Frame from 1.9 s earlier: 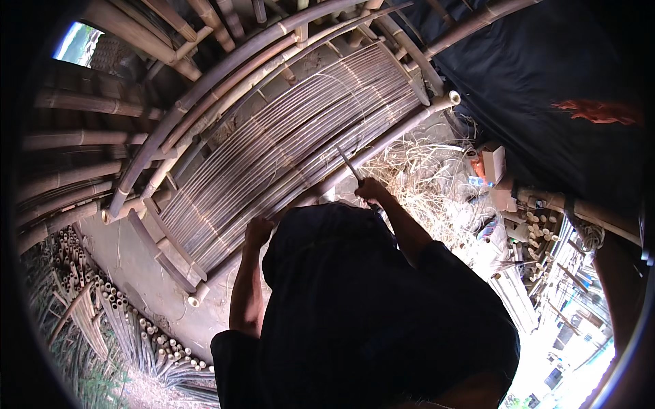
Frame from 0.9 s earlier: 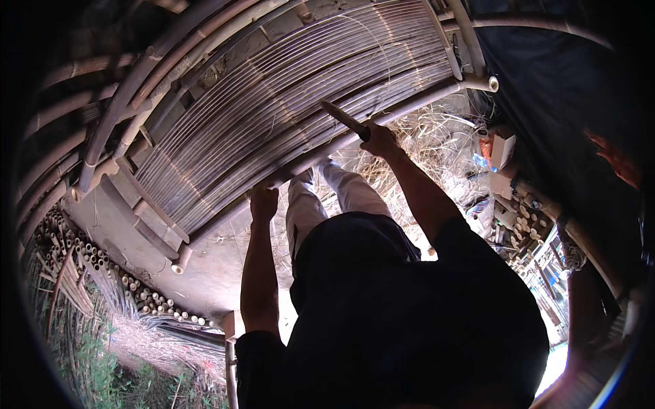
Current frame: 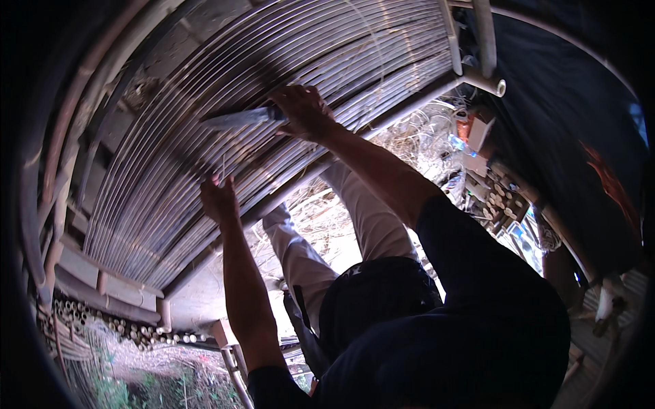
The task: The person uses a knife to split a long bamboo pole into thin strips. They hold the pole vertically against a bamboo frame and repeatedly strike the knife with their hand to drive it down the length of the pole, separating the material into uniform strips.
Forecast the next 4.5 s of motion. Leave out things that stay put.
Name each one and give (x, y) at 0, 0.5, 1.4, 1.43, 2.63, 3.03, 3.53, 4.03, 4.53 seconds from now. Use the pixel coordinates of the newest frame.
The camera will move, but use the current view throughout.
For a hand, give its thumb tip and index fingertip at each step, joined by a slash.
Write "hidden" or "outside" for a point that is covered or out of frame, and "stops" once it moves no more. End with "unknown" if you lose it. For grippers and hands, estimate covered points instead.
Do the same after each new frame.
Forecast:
large knife with black handle: (256, 117) (263, 117) (263, 117) (263, 117) (327, 163) (348, 187) (357, 167) (347, 184) (353, 183)
long wide dark bamboo slat: (125, 82) (125, 82) (125, 82) (125, 82) (125, 82) (200, 36) (230, 90) (281, 139) (293, 144)
thin curled bamboo shaving: (368, 29) (380, 69) (409, 140) (401, 168) hidden hidden hidden hidden hidden
narrow brown bamboo strip: hidden hidden hidden hidden hidden hidden (309, 58) (309, 58) (268, 80)
left hand: (228, 178)/(215, 178) (219, 172)/(214, 175) (229, 185)/(221, 183) (226, 185)/(219, 182) (166, 54)/(140, 41) (161, 77)/(149, 75) (203, 142)/(179, 140) (227, 192)/(217, 203) (236, 132)/(221, 112)
right hand: (276, 124)/(271, 96) (342, 66)/(363, 60) (417, 131)/(420, 128) (430, 137)/(434, 134) (338, 184)/(343, 163) (355, 211)/(363, 201) (351, 198)/(362, 194) (341, 206)/(349, 205) (347, 206)/(354, 206)

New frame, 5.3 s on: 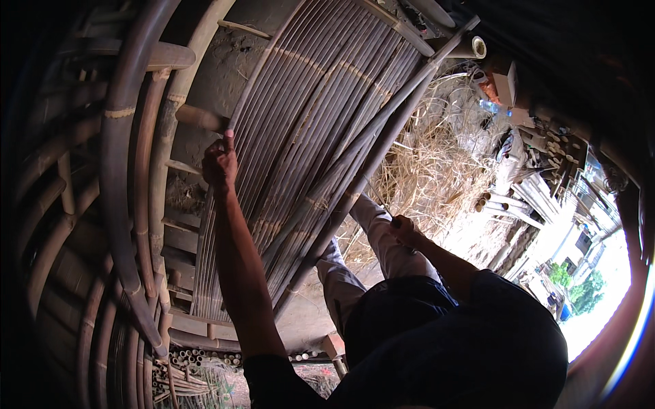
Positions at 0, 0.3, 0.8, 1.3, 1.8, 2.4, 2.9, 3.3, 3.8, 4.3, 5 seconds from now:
large knife with black handle: (386, 211) (388, 206) (383, 201) (393, 203) (369, 210) (239, 150) (241, 175) (348, 219) (396, 240) (421, 207) (419, 233)
long wide dark bamboo slat: (335, 174) (335, 174) (335, 174) (335, 174) (335, 174) (335, 174) (335, 174) (335, 174) (322, 189) (319, 203) (333, 176)
narrow brown bamboo strip: (232, 125) (227, 124) (233, 126) (225, 165) (225, 165) (225, 165) (225, 165) (225, 165) (225, 165) (225, 165) hidden
left hand: (231, 131)/(229, 145) (225, 130)/(222, 145) (229, 131)/(221, 147) (193, 161)/(167, 167) (214, 219)/(196, 224) (211, 261)/(195, 261) (217, 261)/(196, 259) (245, 256)/(229, 252) (285, 273)/(277, 272) (332, 335)/(325, 338) (415, 289)/(402, 278)
right hand: (386, 227)/(392, 226) (387, 228)/(395, 224) (385, 226)/(393, 220) (391, 228)/(403, 223) (378, 232)/(377, 215) (263, 167)/(234, 158) (269, 193)/(238, 183) (354, 247)/(357, 235) (391, 264)/(404, 257) (420, 248)/(400, 236) (421, 286)/(423, 271)

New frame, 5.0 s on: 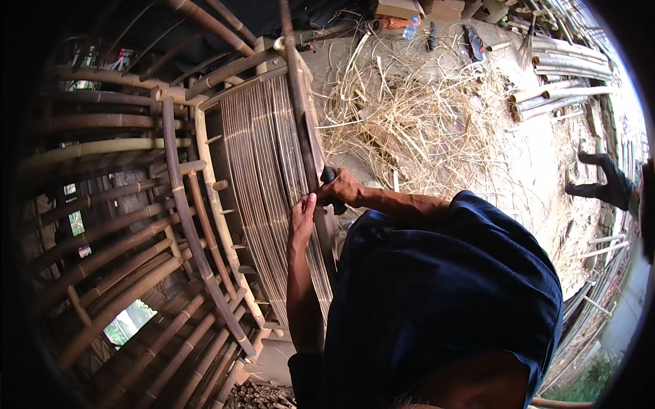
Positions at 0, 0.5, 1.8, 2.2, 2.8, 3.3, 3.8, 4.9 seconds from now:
large knife with black handle: (324, 164) (329, 161) (329, 158) (339, 153) (346, 167) (343, 171) (343, 129) (349, 80)
long wide dark bamboo slat: (310, 174) (292, 176) (307, 174) (298, 180) (285, 179) (283, 179) (322, 181) (314, 185)
left hand: (309, 197)/(313, 198) (308, 202)/(312, 204) (324, 203)/(325, 211) (315, 200)/(315, 206) (291, 191)/(302, 192) (287, 185)/(299, 188) (324, 199)/(332, 207) (326, 273)/(315, 254)
right hand: (318, 194)/(324, 184) (324, 194)/(330, 187) (325, 189)/(326, 180) (345, 183)/(353, 167) (359, 178)/(371, 164) (358, 181)/(368, 164) (356, 146)/(370, 140) (360, 89)/(380, 87)

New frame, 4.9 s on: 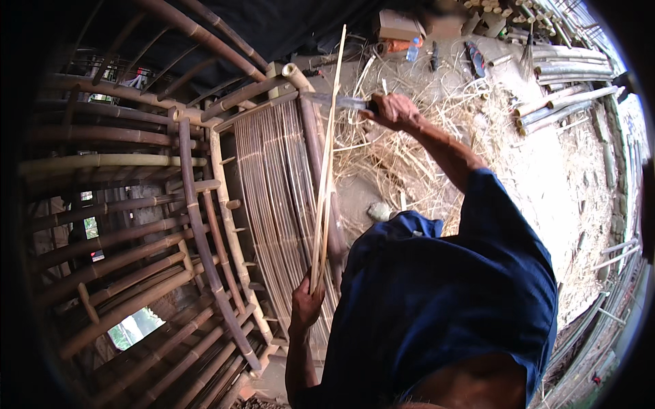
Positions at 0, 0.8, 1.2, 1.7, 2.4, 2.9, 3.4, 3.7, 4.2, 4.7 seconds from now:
large knife with black handle: (350, 103) (379, 55) (443, 76) (416, 209) (381, 263) (374, 284) (466, 210) (470, 174) (461, 182) (439, 180)
long wide dark bamboo slat: (322, 204) (342, 198) (329, 208) (291, 199) (283, 342) (311, 341) (431, 202) (444, 148) (449, 112) (400, 107)
left hand: (325, 284)/(316, 267) (329, 328)/(322, 308) (314, 289)/(311, 285) (295, 243)/(289, 242) (265, 348)/(260, 330) (316, 386)/(272, 363) (443, 262)/(440, 258) (459, 249)/(451, 244) (428, 249)/(426, 248) (215, 356)/(213, 352)
right hand: (360, 112)/(379, 109) (405, 64)/(402, 57) (431, 79)/(434, 91) (413, 221)/(423, 220) (376, 287)/(375, 271) (377, 322)/(376, 292) (457, 257)/(454, 226) (462, 230)/(466, 199) (458, 226)/(464, 195) (444, 214)/(449, 187)

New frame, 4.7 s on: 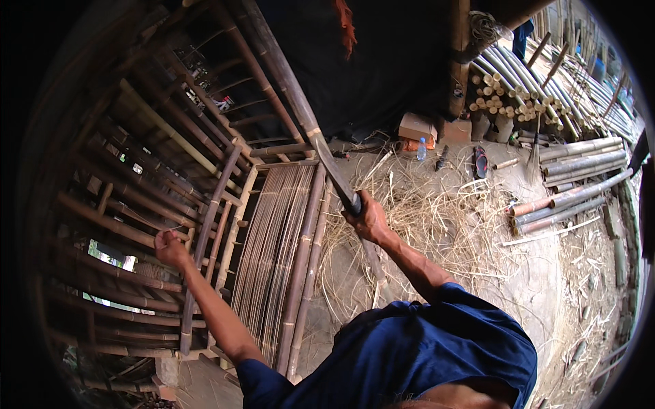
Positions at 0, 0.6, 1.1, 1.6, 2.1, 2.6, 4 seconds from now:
large knife with black handle: (343, 188) (397, 253) (425, 237) (459, 320) (462, 316) (551, 312) (592, 317)
long wide dark bamboo slat: (314, 133) (239, 213) (252, 226) (272, 275) (393, 310) (497, 323) (584, 326)
left hand: (169, 227)/(169, 229) (69, 196)/(92, 190) unknown
right hand: (344, 215)/(355, 200) (406, 256)/(408, 248) (429, 257)/(438, 241) (442, 328)/(460, 314) (452, 340)/(462, 322) (519, 355)/(552, 327) (566, 356)/(586, 334)

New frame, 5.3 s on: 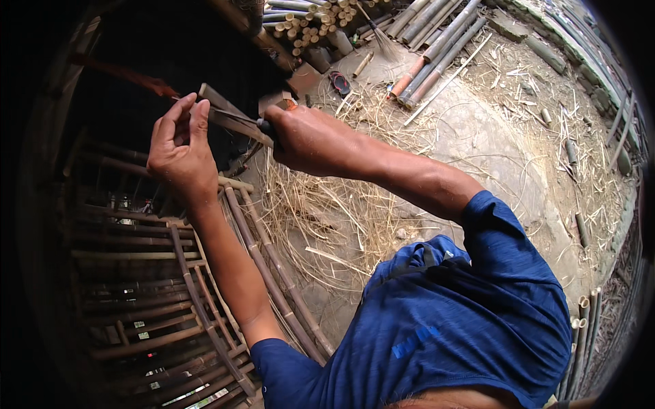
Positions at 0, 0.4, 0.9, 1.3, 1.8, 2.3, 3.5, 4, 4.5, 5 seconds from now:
large knife with black handle: (249, 121) (261, 115) (276, 126) (277, 166) (209, 169) (255, 171) (370, 219) (341, 207) (350, 199) (335, 190)
long wide dark bamboo slat: (237, 121) (252, 114) (266, 122) (224, 147) (191, 182) (234, 174) (264, 199) (255, 192) (258, 175) (260, 173)
left hand: (201, 105)/(189, 96) (212, 89)/(189, 85) (229, 90)/(204, 87) (187, 186)/(173, 172) (111, 158)/(110, 160) (193, 139)/(188, 147) (290, 215)/(272, 204) (275, 183)/(270, 186) (239, 137)/(237, 153) (221, 133)/(218, 147)
right hand: (282, 146)/(283, 132) (289, 137)/(290, 134) (291, 150)/(297, 145) (289, 182)/(293, 174) (251, 188)/(248, 174) (290, 179)/(298, 177) (384, 230)/(387, 229) (365, 212)/(365, 212) (372, 208)/(373, 207) (354, 196)/(355, 197)

